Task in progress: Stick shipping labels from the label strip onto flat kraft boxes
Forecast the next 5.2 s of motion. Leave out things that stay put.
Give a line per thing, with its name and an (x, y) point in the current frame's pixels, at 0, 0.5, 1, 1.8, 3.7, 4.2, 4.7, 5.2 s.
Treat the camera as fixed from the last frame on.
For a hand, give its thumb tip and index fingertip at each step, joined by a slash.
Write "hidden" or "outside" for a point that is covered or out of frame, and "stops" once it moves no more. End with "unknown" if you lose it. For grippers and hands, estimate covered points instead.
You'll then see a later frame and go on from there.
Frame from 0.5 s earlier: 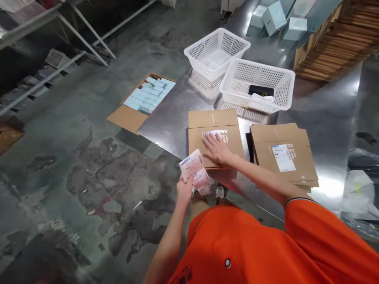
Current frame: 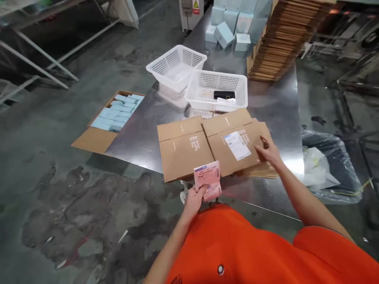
pink and white label strip: (208, 180) (209, 188) (196, 183) (197, 180) (170, 176) (236, 173) (235, 171) (217, 189)
flat kraft box: (235, 142) (257, 144) (257, 144) (257, 144) hidden hidden hidden hidden
flat kraft box: (184, 148) (184, 148) (184, 148) (202, 144) (250, 146) hidden hidden hidden
flat kraft box: hidden hidden hidden (169, 155) (189, 148) (248, 143) (254, 149) (254, 148)
white shipping label: (237, 145) (258, 148) (258, 148) (258, 148) hidden hidden hidden hidden
white shipping label: hidden (205, 179) (188, 156) (207, 147) (253, 149) hidden hidden hidden
white shipping label: hidden hidden hidden hidden (194, 151) (249, 145) (251, 152) (254, 152)
white shipping label: hidden hidden hidden hidden (168, 172) (235, 159) (232, 161) (214, 183)
left hand: (207, 186)/(207, 184) (207, 189)/(199, 174) (195, 189)/(194, 187) (202, 188)/(202, 184) (175, 188)/(176, 184) (242, 172)/(238, 173) (242, 174)/(236, 173) (212, 181)/(206, 178)
right hand: (253, 146)/(257, 136) (206, 172)/(209, 175) (187, 150)/(188, 147) (230, 144)/(232, 136) (211, 147)/(214, 140) (274, 141)/(275, 136) (272, 149)/(271, 139) (216, 176)/(216, 179)

